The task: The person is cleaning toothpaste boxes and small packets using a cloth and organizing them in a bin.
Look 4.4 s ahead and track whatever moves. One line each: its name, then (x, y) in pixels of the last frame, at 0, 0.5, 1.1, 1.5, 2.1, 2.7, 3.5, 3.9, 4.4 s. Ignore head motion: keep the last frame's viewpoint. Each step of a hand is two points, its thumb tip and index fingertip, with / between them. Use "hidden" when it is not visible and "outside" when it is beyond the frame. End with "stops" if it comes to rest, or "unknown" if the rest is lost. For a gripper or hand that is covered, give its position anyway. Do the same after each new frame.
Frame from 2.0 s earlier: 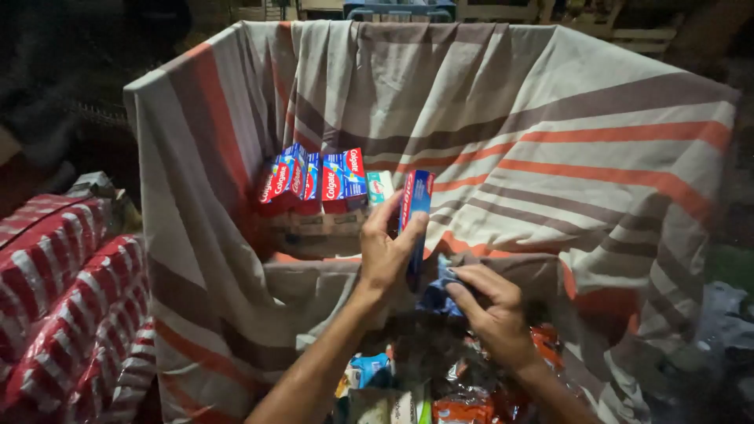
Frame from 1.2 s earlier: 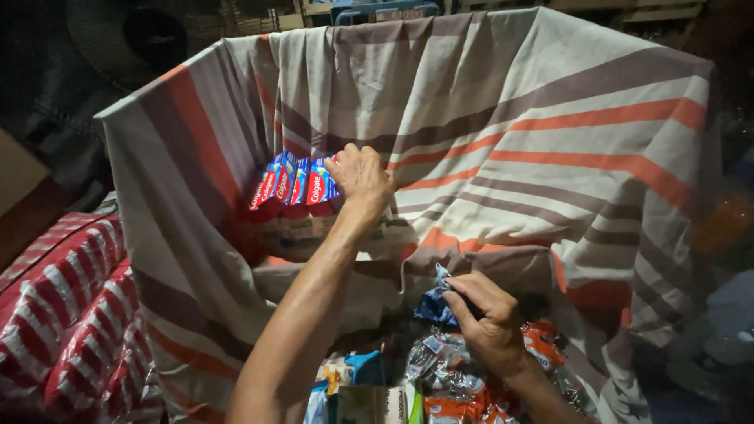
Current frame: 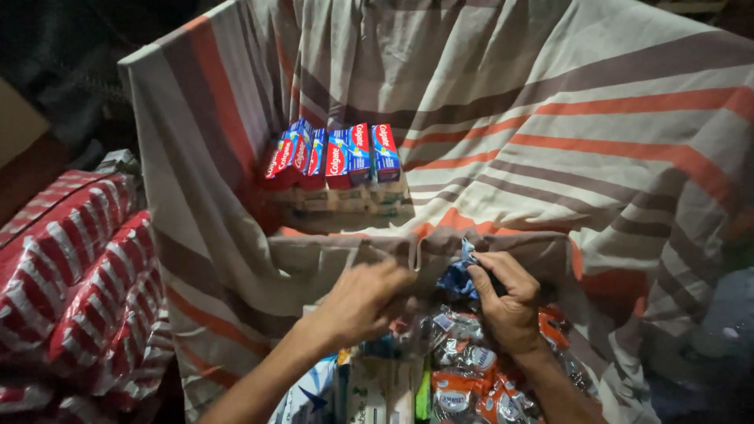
small blue cloth: (461, 276) (457, 275) (455, 278) (465, 267) (381, 233) (405, 218) (412, 189) (439, 180) (439, 182)
white and green soap packet: (369, 391) (374, 384) (355, 360) (308, 250) (379, 201) (400, 192) (406, 198) (412, 202) (415, 205)
left hand: (403, 302)/(409, 287) (406, 391)/(360, 360) (365, 358)/(344, 309) (313, 234)/(332, 216) (374, 180)/(399, 176) (396, 169)/(420, 180) (417, 173)/(410, 159) (413, 177)/(416, 159) (429, 181)/(425, 162)
right hand: (470, 267)/(470, 256) (466, 271)/(465, 257) (467, 272)/(464, 255) (471, 278)/(480, 239) (393, 240)/(378, 230) (401, 226)/(398, 204) (422, 197)/(407, 177) (454, 180)/(440, 158) (463, 173)/(439, 158)

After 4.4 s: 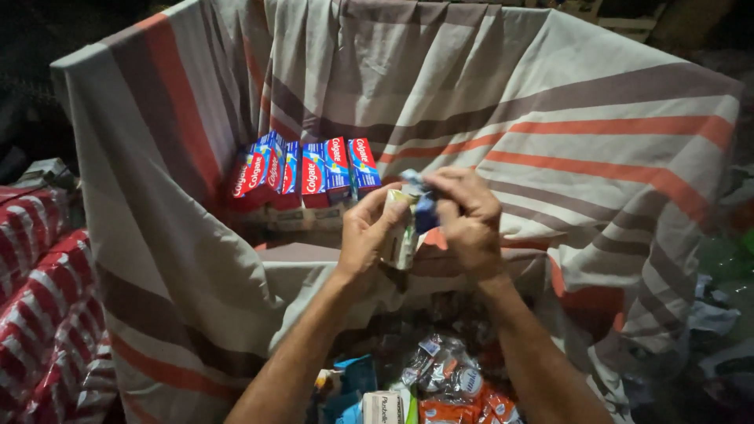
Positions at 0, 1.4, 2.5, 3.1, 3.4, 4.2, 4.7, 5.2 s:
small blue cloth: (423, 204) (375, 227) (386, 237) (415, 231) (381, 247) (424, 212) (404, 223) (417, 214)
white and green soap packet: (401, 230) (385, 202) (380, 209) (387, 214) (390, 214) (406, 230) (392, 216) (401, 222)
left hand: (411, 202)/(405, 181) (371, 189)/(386, 177) (362, 186)/(382, 185) (391, 191)/(388, 176) (374, 189)/(393, 181) (402, 202)/(405, 188) (395, 196)/(396, 191) (412, 230)/(408, 195)
right hand: (447, 195)/(422, 179) (387, 238)/(374, 224) (393, 245)/(381, 228) (420, 223)/(421, 201) (388, 255)/(375, 247) (431, 215)/(431, 197) (404, 242)/(402, 222) (418, 234)/(405, 213)

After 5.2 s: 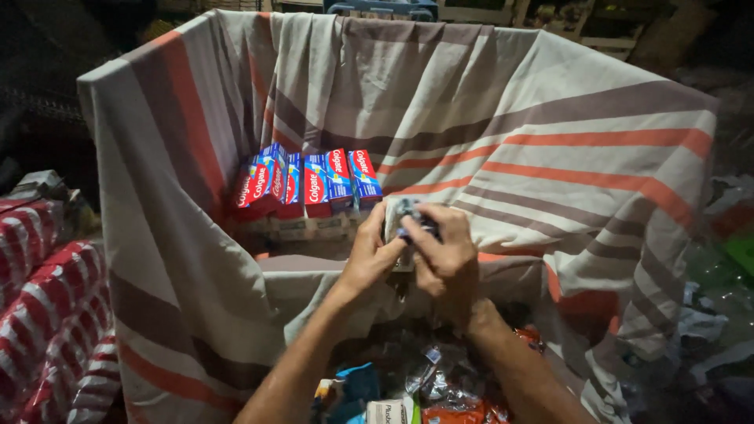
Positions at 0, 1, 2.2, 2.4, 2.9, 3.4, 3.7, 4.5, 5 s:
small blue cloth: (416, 220) (408, 225) (407, 239) (405, 240) (384, 246) (364, 263) (384, 256) (394, 260) (402, 274)
white and green soap packet: (399, 230) (403, 243) (385, 226) (387, 231) (393, 228) (367, 224) (365, 222) (369, 223) (377, 224)
left hand: (410, 237)/(406, 203) (408, 253)/(420, 223) (398, 206)/(394, 201) (377, 195)/(395, 215) (385, 199)/(395, 207) (363, 191)/(380, 198) (353, 189)/(378, 198) (354, 191)/(381, 194) (358, 194)/(380, 186)
right hand: (417, 240)/(405, 220) (430, 226)/(408, 221) (415, 247)/(404, 231) (410, 249)/(405, 234) (390, 271)/(377, 258) (363, 277)/(355, 279) (392, 272)/(380, 268) (399, 266)/(394, 256) (393, 260)/(385, 251)

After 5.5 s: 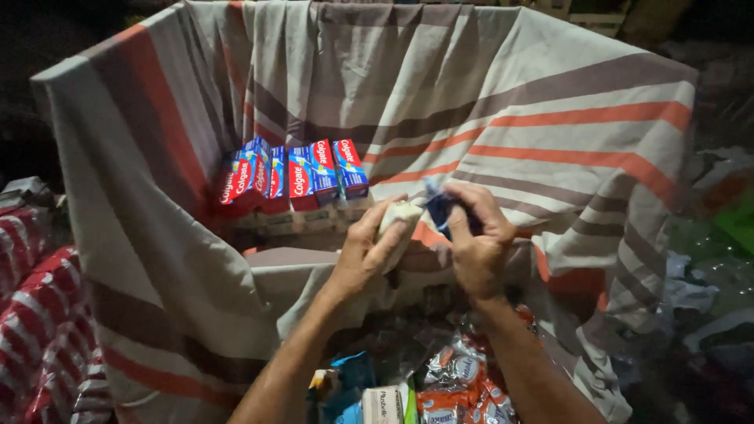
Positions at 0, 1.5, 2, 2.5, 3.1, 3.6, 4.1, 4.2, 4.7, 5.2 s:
small blue cloth: (443, 208) (393, 246) (392, 247) (393, 246) (394, 246) (392, 246) (394, 247) (396, 248) (369, 257) (358, 270)
white and green soap packet: (399, 228) (280, 253) (272, 259) (271, 259) (274, 259) (263, 260) stops
beige Plusbelle soap packet: (382, 406) (382, 406) (382, 406) (382, 406) (382, 406) (388, 422) outside (373, 410) (369, 274) (367, 245)
left hand: (405, 225)/(408, 195) (291, 250)/(280, 241) (272, 254)/(275, 252) (270, 258)/(272, 250) (277, 247)/(262, 253) outside/(397, 367) outside (374, 410)/(368, 388) (365, 253)/(350, 229) (345, 219)/(375, 217)
right hand: (454, 203)/(447, 189) (400, 239)/(386, 231) (399, 241)/(386, 230) (399, 241)/(386, 231) (400, 241)/(387, 232) (403, 246)/(390, 230) (403, 246)/(391, 230) (408, 248)/(390, 232) (385, 274)/(367, 264) (377, 286)/(360, 279)

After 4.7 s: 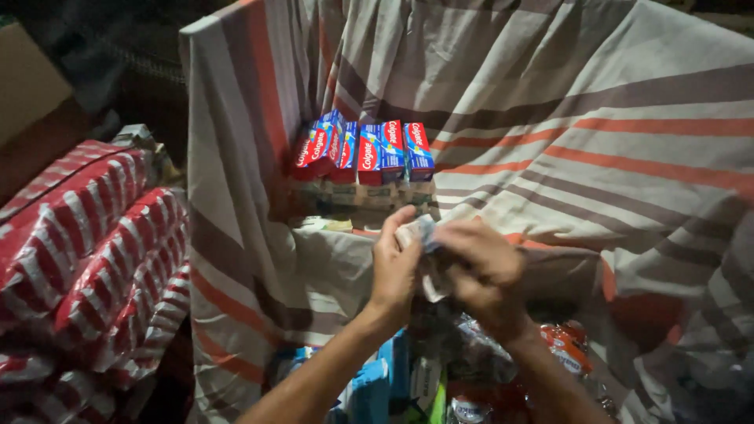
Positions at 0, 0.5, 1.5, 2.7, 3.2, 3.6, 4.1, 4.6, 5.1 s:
small blue cloth: (429, 236) (416, 246) (451, 176) (458, 178) (460, 206) (447, 179) (475, 181) (445, 192) (437, 192)
beige Plusbelle soap packet: (422, 256) (424, 226) (431, 201) (438, 206) (433, 203) (432, 209) (448, 206) (432, 200) (437, 205)
left hand: (421, 234)/(411, 209) (409, 197)/(437, 200) (422, 167)/(451, 176) (431, 178)/(448, 168) (415, 171)/(441, 165) (424, 175)/(435, 164) (449, 182)/(451, 162) (430, 172)/(434, 162) (424, 181)/(429, 165)
right hand: (441, 255)/(426, 241) (432, 264)/(417, 255) (461, 185)/(447, 170) (458, 183)/(448, 171) (456, 211)/(445, 198) (449, 199)/(441, 178) (457, 188)/(469, 163) (446, 204)/(438, 193) (440, 215)/(433, 196)

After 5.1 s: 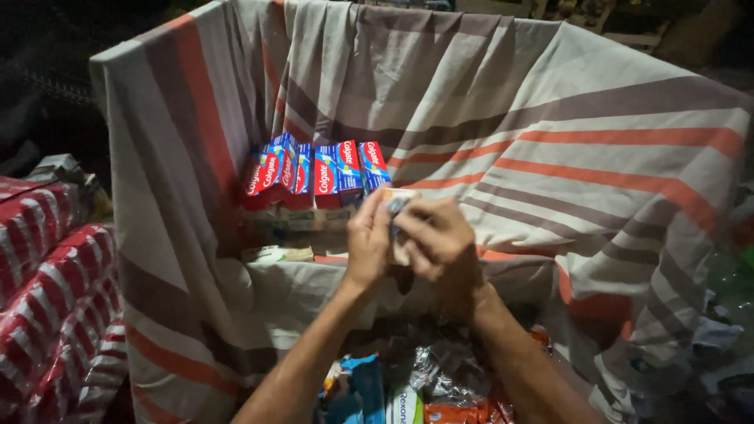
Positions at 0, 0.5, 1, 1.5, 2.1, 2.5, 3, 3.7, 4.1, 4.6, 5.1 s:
small blue cloth: (398, 214) (424, 204) (395, 200) (388, 215) (404, 196) (399, 228) (420, 197) (424, 190) (383, 243) (406, 205) (412, 199)
beige Plusbelle soap packet: (399, 226) (413, 231) (396, 217) (397, 225) (398, 226) (399, 222) (402, 226) (404, 225) (391, 210) (399, 214) (406, 219)
left hand: (385, 202)/(388, 185) (405, 209)/(402, 183) (386, 196)/(393, 183) (390, 195)/(401, 191) (394, 199)/(404, 181) (395, 199)/(403, 180) (404, 205)/(412, 187) (401, 204)/(407, 188) (387, 186)/(400, 182) (403, 192)/(405, 181) (397, 189)/(402, 177)
right hand: (403, 238)/(395, 219) (437, 210)/(422, 197) (408, 223)/(398, 203) (410, 281)/(392, 213) (414, 215)/(400, 200) (400, 245)/(394, 229) (437, 209)/(418, 198) (433, 200)/(418, 181) (390, 260)/(379, 251) (416, 223)/(409, 198) (423, 220)/(409, 204)

